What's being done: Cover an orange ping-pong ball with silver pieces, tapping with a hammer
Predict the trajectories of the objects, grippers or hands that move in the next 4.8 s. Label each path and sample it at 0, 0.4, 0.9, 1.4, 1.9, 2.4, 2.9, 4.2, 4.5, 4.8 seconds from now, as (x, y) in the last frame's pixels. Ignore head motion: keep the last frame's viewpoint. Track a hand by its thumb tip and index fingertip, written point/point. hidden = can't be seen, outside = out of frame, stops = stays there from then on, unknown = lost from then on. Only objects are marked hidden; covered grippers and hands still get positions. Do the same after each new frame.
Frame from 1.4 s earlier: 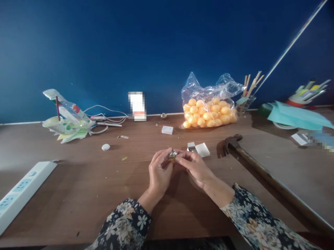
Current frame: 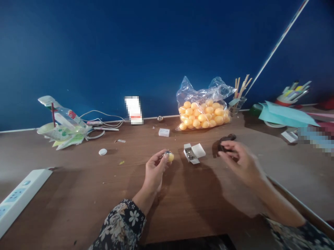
orange ping-pong ball with silver studs: (169, 156) (170, 157) (175, 160) (174, 162) (174, 160) (173, 158) stops
claw hammer with wooden handle: (245, 162) (246, 160) (258, 184) (217, 198) (223, 191) (225, 190) (214, 190) (244, 160) stops
left hand: (167, 155)/(166, 151) (174, 161)/(168, 151) (179, 165)/(173, 153) (180, 168)/(174, 156) (179, 166)/(171, 153) (175, 163)/(170, 150) (175, 163)/(171, 152) stops
right hand: (221, 152)/(222, 145) (240, 160)/(238, 150) (244, 171)/(244, 174) (209, 195)/(197, 178) (210, 186)/(204, 179) (212, 186)/(207, 181) (207, 187)/(200, 179) (239, 156)/(236, 145) (205, 153)/(201, 152) (191, 151)/(191, 154)

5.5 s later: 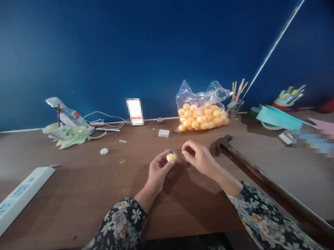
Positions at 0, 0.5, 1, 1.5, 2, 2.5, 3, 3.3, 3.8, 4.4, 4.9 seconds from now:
silver thumbtack: (183, 151) (176, 154) (176, 157) (176, 156) (176, 156) (177, 157) (176, 158) stops
right hand: (184, 152)/(184, 153) (177, 155)/(177, 156) (177, 159)/(179, 160) (178, 155)/(178, 156) (178, 155)/(178, 157) (178, 157)/(178, 159) (177, 159)/(179, 161) stops

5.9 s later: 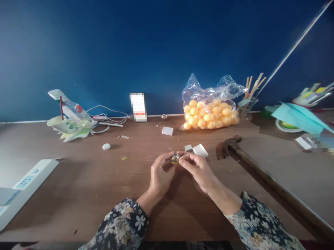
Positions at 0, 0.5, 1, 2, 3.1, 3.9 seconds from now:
claw hammer with wooden handle: (251, 166) (251, 166) (251, 166) (251, 166) (270, 183) (224, 192)
left hand: (177, 166)/(174, 154) (175, 167)/(174, 155) (175, 167)/(177, 157) (180, 168)/(175, 156) (175, 160)/(170, 150) (178, 162)/(172, 151)
right hand: (179, 160)/(181, 162) (180, 161)/(181, 162) (180, 162)/(182, 162) (179, 159)/(185, 157) (248, 159)/(253, 167) (201, 176)/(201, 175)

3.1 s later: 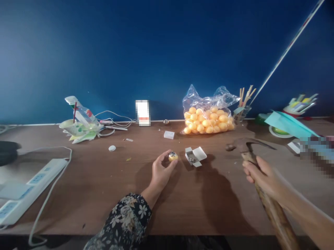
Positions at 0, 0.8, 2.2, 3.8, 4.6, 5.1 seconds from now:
orange ping-pong ball with silver studs: (173, 157) (176, 158) (176, 157) (178, 163) stops
claw hammer with wooden handle: (261, 181) (218, 182) (217, 179) hidden (242, 168) (242, 168)
left hand: (177, 160)/(172, 152) (180, 162)/(174, 153) (179, 163)/(174, 151) (178, 167)/(172, 149) (182, 166)/(176, 156) (181, 166)/(176, 156)
right hand: (243, 161)/(247, 168) (200, 172)/(199, 171) (200, 170)/(201, 171) unknown

